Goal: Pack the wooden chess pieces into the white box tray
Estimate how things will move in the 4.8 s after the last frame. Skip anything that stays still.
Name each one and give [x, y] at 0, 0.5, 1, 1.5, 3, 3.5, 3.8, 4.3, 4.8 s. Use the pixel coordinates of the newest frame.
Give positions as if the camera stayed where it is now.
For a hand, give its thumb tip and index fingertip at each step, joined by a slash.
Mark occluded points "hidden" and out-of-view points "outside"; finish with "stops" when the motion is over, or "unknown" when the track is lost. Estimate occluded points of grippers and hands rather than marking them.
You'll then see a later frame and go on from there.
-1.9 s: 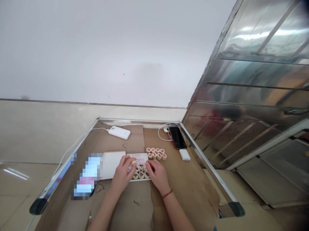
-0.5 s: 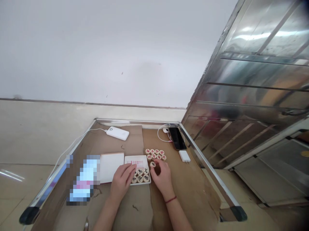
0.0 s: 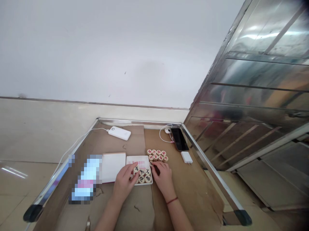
round wooden chess piece: [137, 169] [139, 171] [153, 164] [152, 162] stops
left hand: [137, 171]/[138, 164] [136, 174]/[140, 166] [140, 178]/[142, 173] [137, 180]/[137, 175] [136, 167]/[137, 167] [135, 166]/[137, 167] [135, 167]/[133, 168] [135, 167]/[133, 168] [141, 171]/[143, 166]
right hand: [154, 167]/[151, 165] [140, 175]/[139, 170] [154, 165]/[154, 163] [153, 165]/[152, 161] [142, 182]/[145, 165] [141, 182]/[141, 167] [142, 182]/[141, 166] [142, 182]/[141, 167] [147, 175]/[145, 166]

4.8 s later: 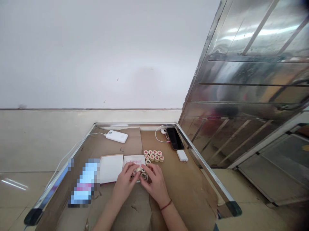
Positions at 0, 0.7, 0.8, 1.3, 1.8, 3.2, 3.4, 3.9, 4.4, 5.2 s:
round wooden chess piece: [139, 169] [146, 170] [155, 165] [153, 164] [152, 164] hidden hidden hidden hidden hidden
round wooden chess piece: hidden [139, 172] [138, 171] [135, 172] [144, 176] [153, 162] stops
round wooden chess piece: hidden hidden hidden hidden hidden hidden hidden hidden [144, 170] [158, 165]
left hand: [137, 171]/[139, 166] [137, 176]/[139, 169] [136, 174]/[137, 170] [135, 174]/[134, 169] [139, 179]/[143, 173] [133, 171]/[136, 167] [136, 166]/[137, 162] [139, 168]/[138, 169] [143, 174]/[145, 169] [131, 172]/[130, 166]
right hand: [143, 175]/[141, 166] [147, 173]/[146, 166] [154, 168]/[155, 164] [156, 170]/[154, 167] [142, 178]/[142, 174] [144, 175]/[146, 165] [140, 182]/[142, 165] [141, 182]/[142, 167] [145, 174]/[143, 166] [158, 169]/[160, 165]

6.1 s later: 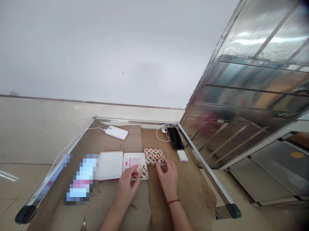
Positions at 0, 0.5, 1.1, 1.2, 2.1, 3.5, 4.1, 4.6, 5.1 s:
round wooden chess piece: hidden hidden hidden [138, 175] [149, 167] [164, 163] hidden hidden hidden
round wooden chess piece: hidden hidden hidden hidden hidden [142, 174] [164, 163] stops
left hand: [138, 174]/[139, 168] [138, 174]/[139, 169] [138, 175]/[141, 171] [139, 172]/[143, 166] [148, 167]/[148, 165] [139, 176]/[143, 168] [140, 174]/[143, 171] [140, 174]/[143, 172] [132, 169]/[135, 166]
right hand: [160, 163]/[162, 160] [159, 165]/[161, 163] [156, 167]/[159, 163] [148, 173]/[151, 163] [149, 173]/[147, 165] [141, 178]/[141, 172] [164, 166]/[165, 164] [164, 166]/[165, 163] [148, 177]/[147, 167]

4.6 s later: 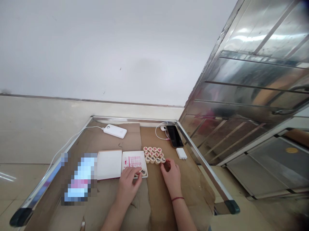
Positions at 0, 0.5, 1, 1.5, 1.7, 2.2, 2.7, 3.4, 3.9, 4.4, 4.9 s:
round wooden chess piece: hidden hidden hidden hidden hidden [130, 174] [145, 175] [151, 169] [149, 167] stops
round wooden chess piece: hidden hidden hidden hidden hidden hidden hidden hidden [129, 173] [141, 175] [147, 173]
left hand: [139, 173]/[142, 171] [131, 168]/[134, 165] [128, 173]/[129, 170] [129, 173]/[127, 172] [131, 173]/[127, 173] [132, 173]/[131, 172] [137, 173]/[138, 173] [128, 171]/[131, 168] [131, 169]/[132, 164] [139, 177]/[142, 173] [142, 178]/[145, 172]
right hand: [163, 164]/[164, 161] [147, 176]/[146, 165] [141, 179]/[139, 164] [141, 179]/[139, 165] [141, 179]/[139, 165] [141, 178]/[140, 166] [145, 176]/[142, 170] [154, 169]/[153, 168] [153, 170]/[150, 168] [144, 179]/[143, 174] [146, 175]/[146, 171]

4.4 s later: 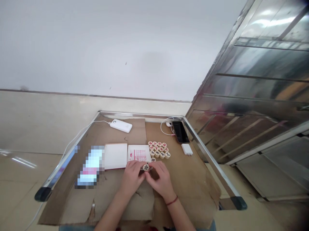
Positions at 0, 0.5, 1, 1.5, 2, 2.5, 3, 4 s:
round wooden chess piece: [146, 167] [152, 166] [154, 159] [153, 158] hidden hidden hidden [153, 158]
round wooden chess piece: hidden hidden hidden hidden hidden hidden [143, 165] [159, 160]
left hand: [144, 169]/[146, 166] [146, 170]/[149, 165] [139, 163]/[139, 160] [137, 162]/[138, 159] [140, 167]/[140, 159] [140, 168]/[141, 162] [136, 167]/[141, 161] [135, 165]/[137, 161]
right hand: [148, 171]/[147, 166] [150, 167]/[150, 163] [155, 162]/[155, 159] [155, 163]/[154, 160] [150, 170]/[148, 163] [147, 171]/[145, 162] [148, 171]/[144, 166] [159, 162]/[159, 157]

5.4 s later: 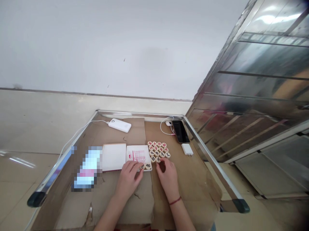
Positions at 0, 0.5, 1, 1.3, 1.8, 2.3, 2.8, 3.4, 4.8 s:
round wooden chess piece: hidden hidden hidden [147, 169] [146, 172] [163, 162] [163, 162] hidden hidden
round wooden chess piece: hidden hidden hidden hidden hidden [140, 169] [144, 171] [163, 164] [165, 162]
left hand: [140, 169]/[143, 166] [143, 171]/[145, 160] [143, 170]/[145, 164] [143, 170]/[146, 165] [145, 177]/[147, 167] [142, 172]/[141, 165] [139, 173]/[146, 167] [140, 168]/[143, 166] [146, 168]/[149, 167]
right hand: [159, 163]/[159, 162] [155, 174]/[148, 165] [149, 173]/[144, 163] [148, 173]/[144, 163] [147, 175]/[144, 168] [163, 163]/[165, 162] [145, 176]/[146, 169] [161, 166]/[159, 164] [165, 164]/[165, 159]

